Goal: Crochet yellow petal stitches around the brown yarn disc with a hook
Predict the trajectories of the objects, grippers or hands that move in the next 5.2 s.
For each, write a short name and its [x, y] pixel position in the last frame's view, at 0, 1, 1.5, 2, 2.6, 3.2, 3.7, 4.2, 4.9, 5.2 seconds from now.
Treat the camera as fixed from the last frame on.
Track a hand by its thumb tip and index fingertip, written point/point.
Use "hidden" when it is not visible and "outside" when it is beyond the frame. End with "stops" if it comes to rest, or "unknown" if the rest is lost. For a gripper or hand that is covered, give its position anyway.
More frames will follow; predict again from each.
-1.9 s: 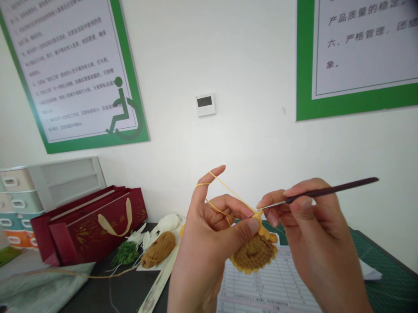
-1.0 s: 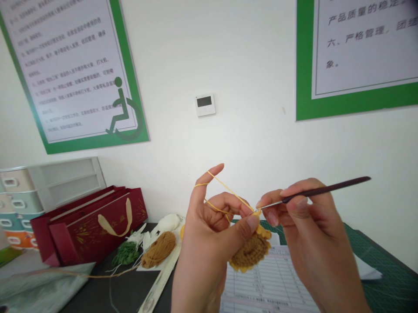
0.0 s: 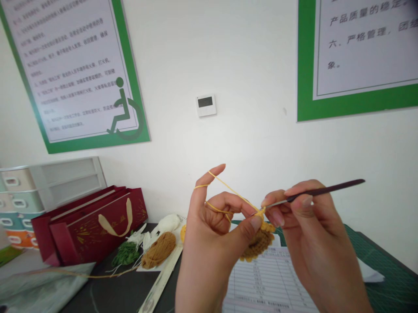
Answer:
dark-handled crochet hook: [313, 193] [314, 198] [306, 197] [284, 197] [271, 206] [269, 205] [268, 204] [268, 204] [290, 197] [291, 197]
brown crocheted disc with yellow petals: [257, 241] [263, 249] [264, 250] [264, 253] [259, 259] [257, 260] [257, 258] [259, 259] [256, 252] [256, 254]
left hand: [264, 211]/[220, 168] [268, 215]/[206, 164] [269, 215]/[205, 162] [268, 217]/[204, 161] [271, 221]/[214, 163] [271, 220]/[218, 165] [267, 217]/[213, 165] [270, 217]/[210, 164] [265, 213]/[213, 165] [267, 216]/[214, 166]
right hand: [299, 191]/[290, 198] [293, 198]/[284, 202] [291, 196]/[280, 202] [279, 190]/[275, 215] [268, 193]/[270, 208] [265, 193]/[266, 207] [265, 194]/[265, 206] [264, 193]/[265, 207] [281, 197]/[274, 204] [281, 195]/[275, 203]

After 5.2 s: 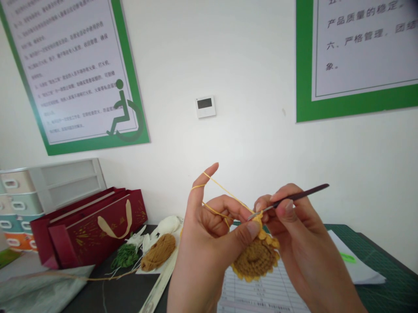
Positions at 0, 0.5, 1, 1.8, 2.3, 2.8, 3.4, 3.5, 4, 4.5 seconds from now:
dark-handled crochet hook: [290, 199] [292, 198] [287, 196] [323, 195] [327, 273] [318, 257] [294, 257] [302, 252] [315, 200] [278, 201]
brown crocheted disc with yellow petals: [255, 256] [252, 252] [250, 255] [249, 254] [249, 252] [261, 252] [258, 254] [260, 243] [249, 250] [253, 253]
left hand: [266, 218]/[213, 168] [262, 215]/[217, 170] [256, 210]/[216, 170] [260, 215]/[222, 175] [262, 216]/[225, 177] [271, 213]/[218, 172] [272, 210]/[224, 174] [267, 207]/[213, 170] [262, 208]/[221, 171] [263, 210]/[226, 171]
right hand: [281, 197]/[274, 205] [281, 194]/[275, 205] [279, 192]/[273, 203] [292, 201]/[288, 203] [271, 231]/[269, 245] [270, 230]/[272, 224] [271, 225]/[268, 230] [275, 226]/[274, 227] [294, 196]/[288, 213] [271, 194]/[273, 220]

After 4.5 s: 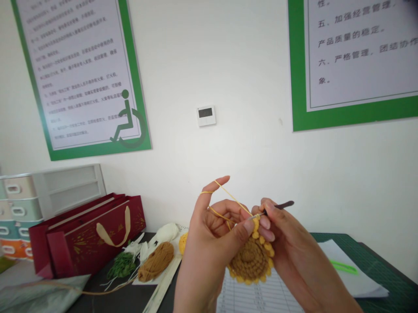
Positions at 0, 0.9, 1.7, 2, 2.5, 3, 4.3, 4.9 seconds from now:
dark-handled crochet hook: [274, 209] [330, 245] [292, 209] [295, 205] [329, 208] [298, 277] [305, 263] [315, 257]
brown crocheted disc with yellow petals: [250, 259] [263, 282] [254, 271] [250, 254] [246, 262] [251, 269] [253, 260] [254, 261]
left hand: [259, 217]/[226, 178] [279, 249]/[244, 188] [265, 232]/[233, 181] [265, 230]/[236, 187] [266, 231]/[241, 192] [270, 233]/[242, 189] [275, 229]/[235, 184] [271, 229]/[232, 183]
right hand: [267, 201]/[269, 227] [290, 242]/[289, 241] [276, 214]/[268, 218] [284, 209]/[276, 213] [293, 218]/[288, 217] [268, 237]/[263, 252] [269, 236]/[268, 237] [270, 236]/[272, 235]

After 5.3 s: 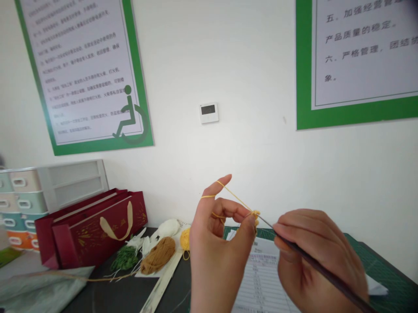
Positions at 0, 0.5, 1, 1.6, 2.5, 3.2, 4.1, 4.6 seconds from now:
dark-handled crochet hook: [313, 263] [287, 208] [331, 234] [294, 213] [280, 206] [282, 207] [290, 204] [294, 201]
brown crocheted disc with yellow petals: [254, 228] [253, 260] [263, 281] [252, 260] [253, 254] [255, 247] [257, 246] [250, 252]
left hand: [260, 213]/[229, 179] [272, 225]/[243, 184] [272, 243]/[267, 197] [270, 234]/[250, 188] [270, 228]/[255, 204] [271, 230]/[249, 210] [275, 227]/[240, 178] [270, 225]/[238, 182]
right hand: [275, 230]/[271, 231] [271, 202]/[277, 221] [293, 233]/[294, 233] [268, 217]/[271, 222] [264, 211]/[267, 211] [264, 209]/[269, 211] [274, 202]/[273, 205] [282, 203]/[279, 207]

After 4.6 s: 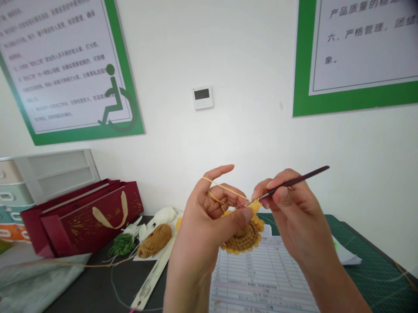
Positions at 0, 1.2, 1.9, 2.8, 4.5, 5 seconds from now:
dark-handled crochet hook: [287, 183] [322, 230] [333, 222] [320, 204] hidden [291, 190]
brown crocheted disc with yellow petals: [242, 234] [242, 226] [246, 220] [257, 228] [263, 260] [245, 270]
left hand: [262, 208]/[231, 168] [255, 195]/[225, 167] [254, 197]/[232, 170] [263, 198]/[213, 164] [276, 231]/[261, 177] [264, 239]/[260, 192]
right hand: [275, 186]/[272, 190] [260, 212]/[262, 207] [266, 205]/[263, 206] [265, 197]/[265, 198] unknown

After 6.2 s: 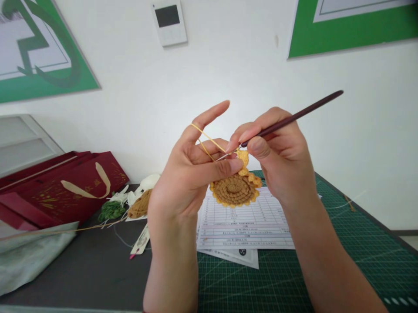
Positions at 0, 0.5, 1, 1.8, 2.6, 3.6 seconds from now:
dark-handled crochet hook: [281, 123] [281, 122] [273, 125] [267, 122] [291, 111] [294, 193]
brown crocheted disc with yellow petals: [234, 186] [230, 191] [228, 193] [225, 186] [216, 187] [217, 172]
left hand: [246, 166]/[227, 107] [243, 167]/[219, 106] [246, 169]/[218, 103] [245, 167]/[214, 104] [238, 167]/[218, 118] [238, 151]/[203, 112]
right hand: [246, 140]/[247, 142] [246, 142]/[248, 141] [249, 138]/[247, 139] [250, 132]/[247, 137] [266, 132]/[258, 134] [244, 164]/[236, 172]

